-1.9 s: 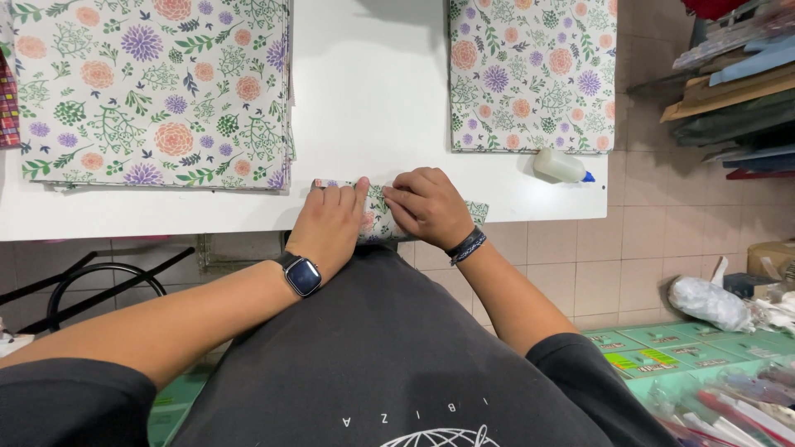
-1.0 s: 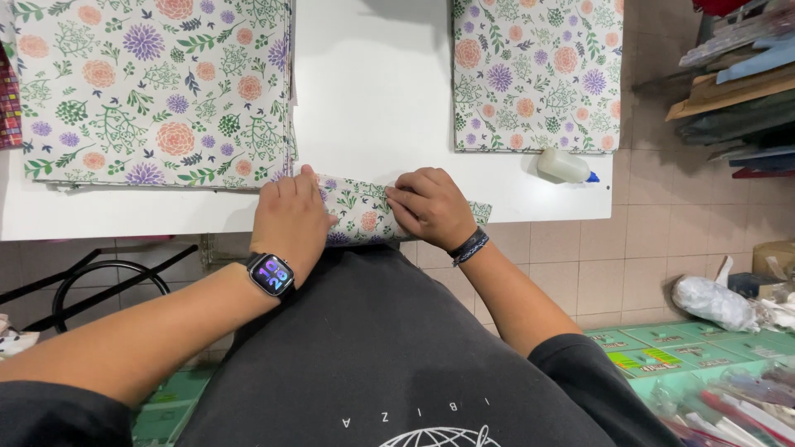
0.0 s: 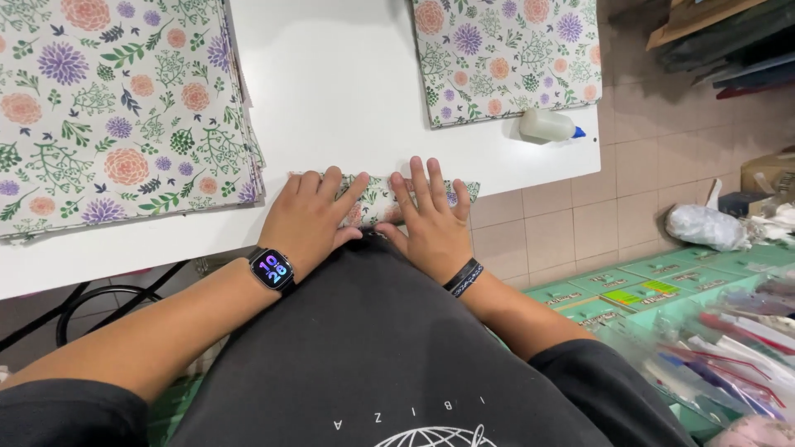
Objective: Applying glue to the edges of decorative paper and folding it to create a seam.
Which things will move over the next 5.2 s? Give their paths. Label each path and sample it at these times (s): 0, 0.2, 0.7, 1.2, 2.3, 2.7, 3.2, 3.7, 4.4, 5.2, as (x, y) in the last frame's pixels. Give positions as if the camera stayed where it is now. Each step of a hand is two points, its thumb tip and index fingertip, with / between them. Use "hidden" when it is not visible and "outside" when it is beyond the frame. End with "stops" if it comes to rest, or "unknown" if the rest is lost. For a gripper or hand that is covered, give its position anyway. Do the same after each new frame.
floral paper sheet: (379, 204) (383, 204) (383, 203) (382, 201) (384, 201) (381, 202) (371, 203) (370, 204) (400, 217) (510, 297)
left hand: (358, 234)/(361, 176) (359, 236)/(359, 177) (354, 236)/(350, 176) (355, 235)/(347, 174) (356, 232)/(346, 172) (353, 237)/(346, 174) (339, 249)/(327, 174) (343, 235)/(280, 176) (304, 232)/(306, 241) (714, 399)/(664, 398)
right hand: (376, 225)/(392, 174) (404, 224)/(418, 174) (446, 225)/(467, 175) (401, 224)/(434, 169) (427, 227)/(462, 174) (422, 225)/(476, 173) (384, 237)/(410, 172) (446, 225)/(472, 168) (481, 186)/(478, 185) (553, 194)/(529, 230)

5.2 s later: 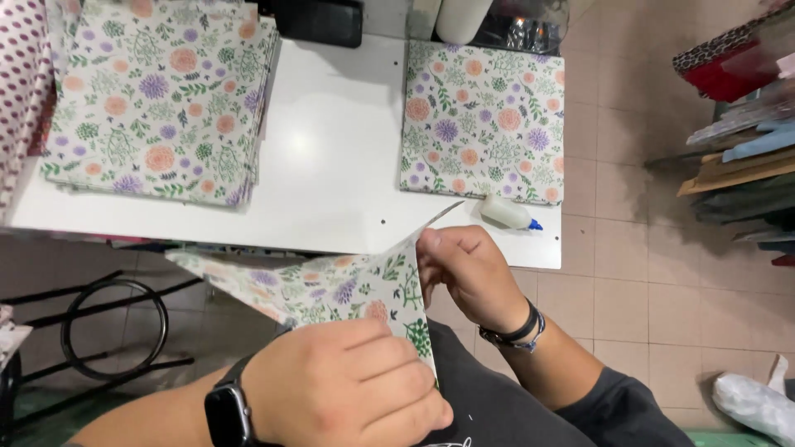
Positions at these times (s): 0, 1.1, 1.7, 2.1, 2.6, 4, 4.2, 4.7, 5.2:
floral paper sheet: (342, 292) (414, 94) (496, 128) (487, 121) (484, 123) (475, 122) stops
left hand: (450, 405)/(416, 400) (234, 194)/(270, 212) (391, 157)/(384, 146) (416, 147)/(406, 128) (415, 145)/(409, 129) (348, 196)/(357, 186) (260, 207)/(266, 195) (203, 209)/(210, 178) (195, 204)/(208, 179)
right hand: (428, 236)/(414, 268) (540, 138)/(526, 162) (576, 123)/(573, 132) (558, 132)/(561, 132) (554, 146)/(558, 145) (526, 161)/(538, 154) (405, 189)/(413, 175) (297, 222)/(304, 212) (275, 217)/(283, 213)

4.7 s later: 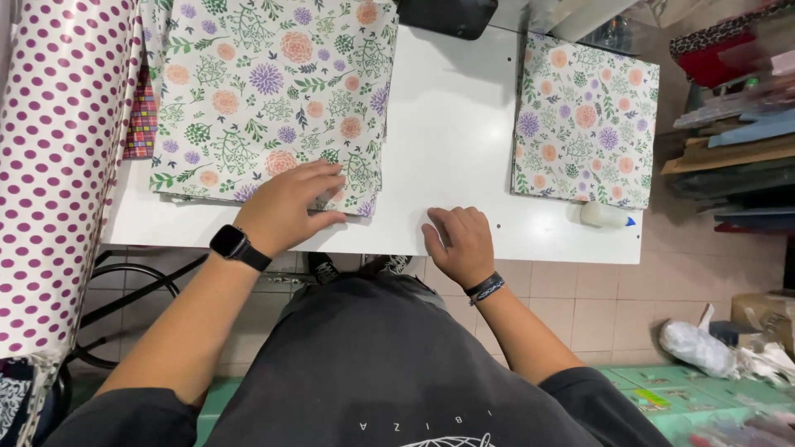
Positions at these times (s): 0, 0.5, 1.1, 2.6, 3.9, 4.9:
floral paper sheet: (267, 93) (267, 93) (272, 91) (498, 118) (359, 147) (350, 150)
small glue bottle with blue tip: (605, 216) (605, 216) (605, 216) (605, 216) (605, 216) (693, 193)
left hand: (343, 216)/(341, 181) (335, 212)/(339, 182) (334, 213)/(335, 186) (363, 242)/(362, 181) (448, 229)/(454, 190) (479, 170)/(467, 129)
right hand: (424, 225)/(430, 214) (407, 221)/(410, 216) (370, 218)/(368, 213) (549, 205)/(553, 192) (509, 231)/(510, 221) (706, 196)/(677, 175)

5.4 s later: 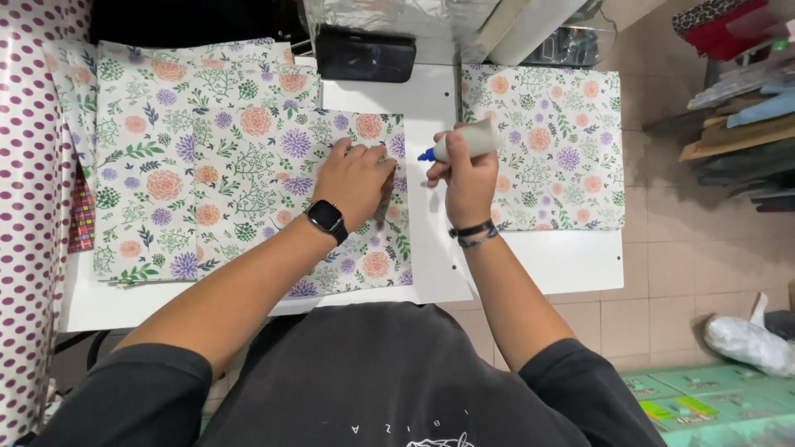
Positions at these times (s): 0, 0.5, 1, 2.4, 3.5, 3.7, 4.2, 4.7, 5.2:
floral paper sheet: (302, 202) (294, 200) (294, 197) (290, 198) (286, 193) (286, 193) (282, 202) (326, 266) (372, 311)
small glue bottle with blue tip: (465, 142) (430, 91) (414, 86) (423, 166) (423, 253) (423, 262) (501, 265) (556, 254) (562, 246)
left hand: (384, 176)/(390, 165) (395, 178)/(387, 142) (400, 180)/(388, 149) (391, 206)/(359, 183) (390, 205)/(353, 183) (391, 205)/(354, 181) (394, 213)/(359, 190) (415, 246)/(381, 236) (435, 266)/(401, 271)
right hand: (455, 132)/(456, 128) (421, 78)/(424, 92) (398, 82)/(407, 97) (401, 161)/(411, 168) (403, 249)/(406, 256) (406, 257)/(408, 265) (488, 252)/(495, 262) (545, 273)/(562, 254) (559, 298)/(573, 264)

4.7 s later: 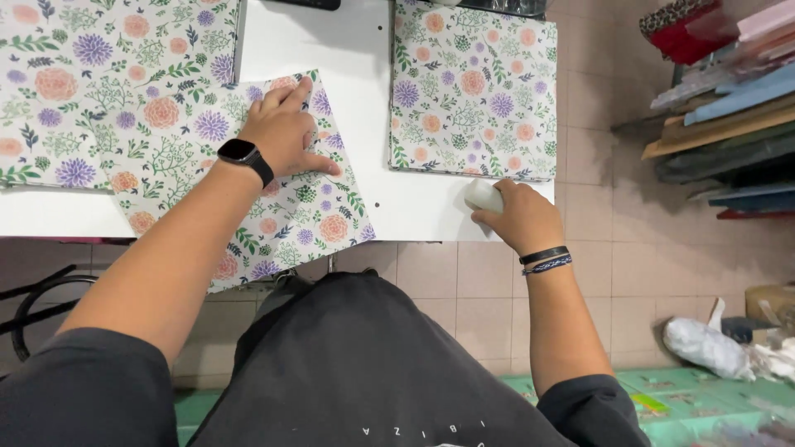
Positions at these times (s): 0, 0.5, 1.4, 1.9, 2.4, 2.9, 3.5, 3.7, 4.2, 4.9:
floral paper sheet: (236, 184) (284, 236) (347, 234) (327, 215) (338, 216) (342, 214) (334, 219) stops
left hand: (337, 175)/(300, 160) (357, 196)/(321, 199) (336, 239)/(321, 208) (306, 204)/(318, 168) (318, 212)/(326, 166) (323, 211)/(322, 174) (323, 213)/(320, 179) (324, 214)/(319, 183) stops
right hand: (474, 216)/(495, 200) (477, 228)/(496, 199) (421, 230)/(426, 236) (406, 214)/(412, 218) (408, 212)/(418, 205) (374, 202)/(389, 168) (339, 199)/(346, 179) (341, 200)/(345, 181) (345, 201)/(333, 183) (353, 202)/(345, 184)

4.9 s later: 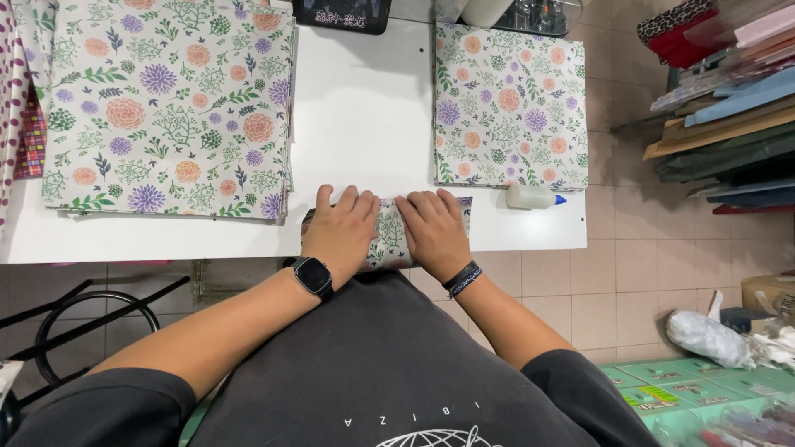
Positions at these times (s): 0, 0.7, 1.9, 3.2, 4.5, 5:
left hand: (379, 230)/(373, 201) (373, 231)/(369, 194) (366, 232)/(376, 201) (366, 234)/(376, 202) (382, 236)/(394, 216) (391, 230)/(397, 219)
right hand: (404, 217)/(396, 199) (402, 219)/(393, 201) (403, 216)/(396, 201) (423, 215)/(421, 201) (434, 218)/(438, 203) (430, 218)/(414, 201)

